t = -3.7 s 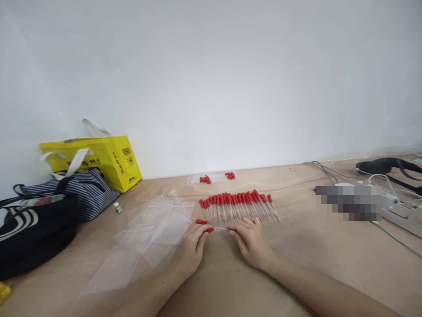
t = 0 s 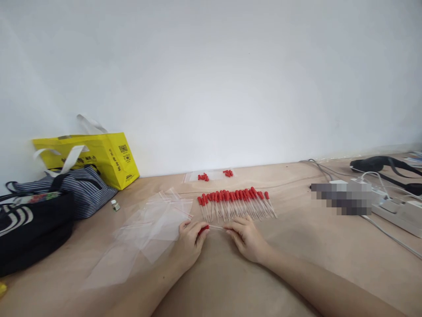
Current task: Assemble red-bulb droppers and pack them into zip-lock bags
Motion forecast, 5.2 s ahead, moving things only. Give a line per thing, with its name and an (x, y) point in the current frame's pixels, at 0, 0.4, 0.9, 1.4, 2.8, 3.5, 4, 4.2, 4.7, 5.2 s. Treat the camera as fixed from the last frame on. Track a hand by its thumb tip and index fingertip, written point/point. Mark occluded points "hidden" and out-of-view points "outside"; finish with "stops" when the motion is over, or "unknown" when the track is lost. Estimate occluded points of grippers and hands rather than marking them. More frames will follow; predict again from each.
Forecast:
red rubber bulb: (205, 228) (207, 234) (208, 238) (208, 229) hidden hidden hidden hidden hidden hidden
clear zip-lock bag: (169, 224) (169, 224) (169, 224) (169, 224) (171, 226) (218, 248) (222, 249) (221, 250) (221, 249) (217, 247)
left hand: (207, 230)/(210, 230) (209, 235)/(212, 238) (211, 238)/(214, 243) (207, 229)/(211, 231) (184, 236)/(182, 217) (197, 273)/(214, 254) (226, 279)/(232, 244) (225, 280)/(230, 240) (222, 267)/(219, 229) (223, 265)/(223, 233)
right hand: (230, 231)/(222, 233) (236, 233)/(222, 231) (229, 234)/(227, 240) (227, 231)/(221, 229) (245, 260)/(232, 238) (244, 256)/(233, 235) (247, 246)/(236, 245) (246, 268)/(230, 255) (249, 304)/(223, 269) (250, 197)/(250, 200)

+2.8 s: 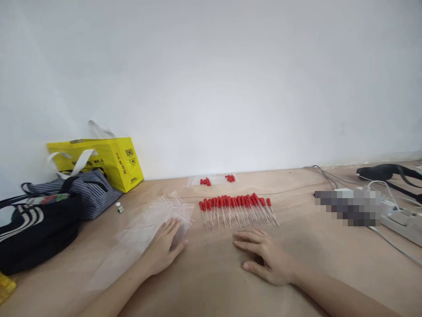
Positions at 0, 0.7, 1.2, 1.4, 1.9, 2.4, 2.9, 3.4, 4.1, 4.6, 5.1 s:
clear zip-lock bag: (173, 231) (217, 255) (221, 255) (220, 257) (220, 257) (218, 255) (219, 255) (223, 256) (225, 261) (228, 262) (229, 260)
red-bulb dropper: hidden hidden hidden hidden hidden (260, 207) (251, 199) (253, 228) (230, 262) stops
left hand: (185, 241)/(184, 222) (197, 280)/(214, 261) (226, 288)/(233, 251) (225, 289)/(231, 247) (222, 275)/(220, 236) (223, 273)/(224, 239) (222, 273)/(226, 240) (225, 271)/(226, 235) (212, 266)/(220, 241) (216, 285)/(227, 254) (216, 287)/(227, 256)
right hand: (245, 269)/(233, 246) (245, 264)/(234, 242) (248, 255)/(237, 253) (246, 277)/(231, 263) (248, 316)/(223, 278) (252, 204)/(253, 206) (250, 198)/(249, 190) (255, 222)/(258, 216) (240, 253)/(236, 255) (253, 217)/(250, 220) (255, 191)/(256, 194)

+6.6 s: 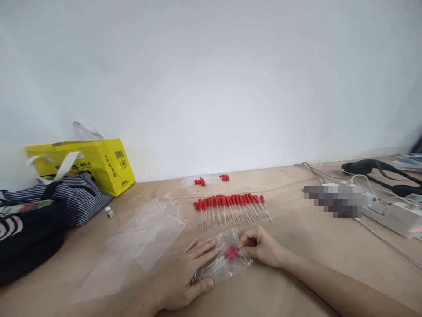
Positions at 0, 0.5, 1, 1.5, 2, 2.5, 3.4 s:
red-bulb dropper: (266, 208) (266, 206) (267, 203) (265, 216) (238, 232) (254, 220) (226, 242)
right hand: (238, 257)/(240, 258) (260, 197)/(262, 201) (263, 189)/(264, 188) (269, 203)/(271, 201) (248, 222)/(252, 222) (264, 211)/(267, 210) (233, 235)/(237, 231)

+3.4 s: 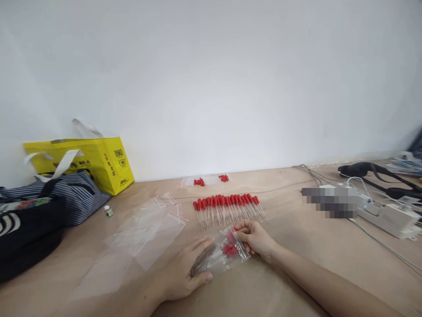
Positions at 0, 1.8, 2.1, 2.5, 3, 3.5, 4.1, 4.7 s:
red-bulb dropper: hidden (264, 207) (263, 211) (262, 218) (245, 227) (259, 221) (233, 234) (224, 244)
left hand: (208, 278)/(214, 242) (212, 280)/(222, 254) (212, 280)/(221, 254) (212, 278)/(221, 250) (209, 278)/(214, 236) (208, 277)/(214, 235) (210, 278)/(215, 234) (211, 278)/(216, 239)
right hand: (232, 234)/(236, 231) (258, 200)/(260, 201) unknown

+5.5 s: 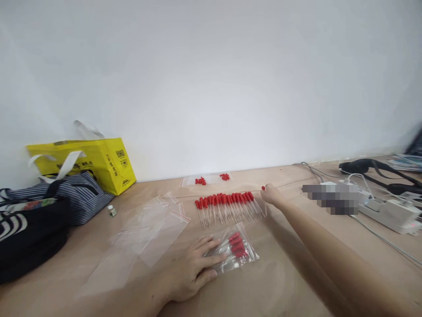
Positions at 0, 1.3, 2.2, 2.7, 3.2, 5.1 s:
clear zip-lock bag: (229, 249) (229, 248) (227, 250) (228, 251) (226, 249) (212, 247)
red-bulb dropper: (265, 198) (256, 227) (250, 240) (248, 239) hidden hidden
left hand: (215, 274)/(229, 258) (214, 274)/(220, 240) (214, 272)/(221, 240) (213, 271)/(221, 240) (207, 258)/(224, 254) (213, 269)/(217, 272)
right hand: (259, 192)/(259, 190) (254, 221)/(261, 220) (245, 247)/(250, 248) (244, 246)/(253, 251) (249, 237)/(246, 237) (241, 246)/(232, 247)

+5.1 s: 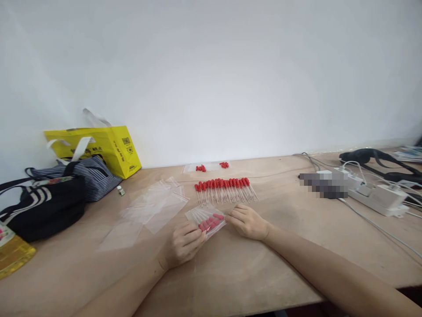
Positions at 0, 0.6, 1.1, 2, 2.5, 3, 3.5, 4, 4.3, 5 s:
clear zip-lock bag: (206, 220) (205, 219) (203, 217) (199, 225) (233, 221) (269, 187) stops
clear zip-lock bag: (166, 211) (166, 211) (166, 211) (166, 211) (166, 211) (166, 213) (189, 227) (204, 222) (204, 219) (205, 217)
red-bulb dropper: hidden hidden hidden hidden hidden (250, 189) (250, 189) (249, 181) (239, 195) (226, 216)
left hand: (205, 236)/(209, 239) (204, 233)/(208, 236) (206, 232)/(208, 236) (212, 247)/(209, 253) (224, 245)/(221, 236) (185, 217)/(178, 206) (196, 253)/(203, 229) (217, 240)/(222, 219) (218, 238)/(221, 216) (220, 236)/(223, 214)
right hand: (232, 220)/(224, 222) (230, 221)/(227, 224) (211, 231)/(211, 233) (225, 224)/(219, 224) (238, 229)/(227, 225) (275, 194)/(270, 190) (253, 183)/(254, 182) (247, 180)/(250, 171) (239, 192)/(243, 180) (232, 212)/(232, 209)

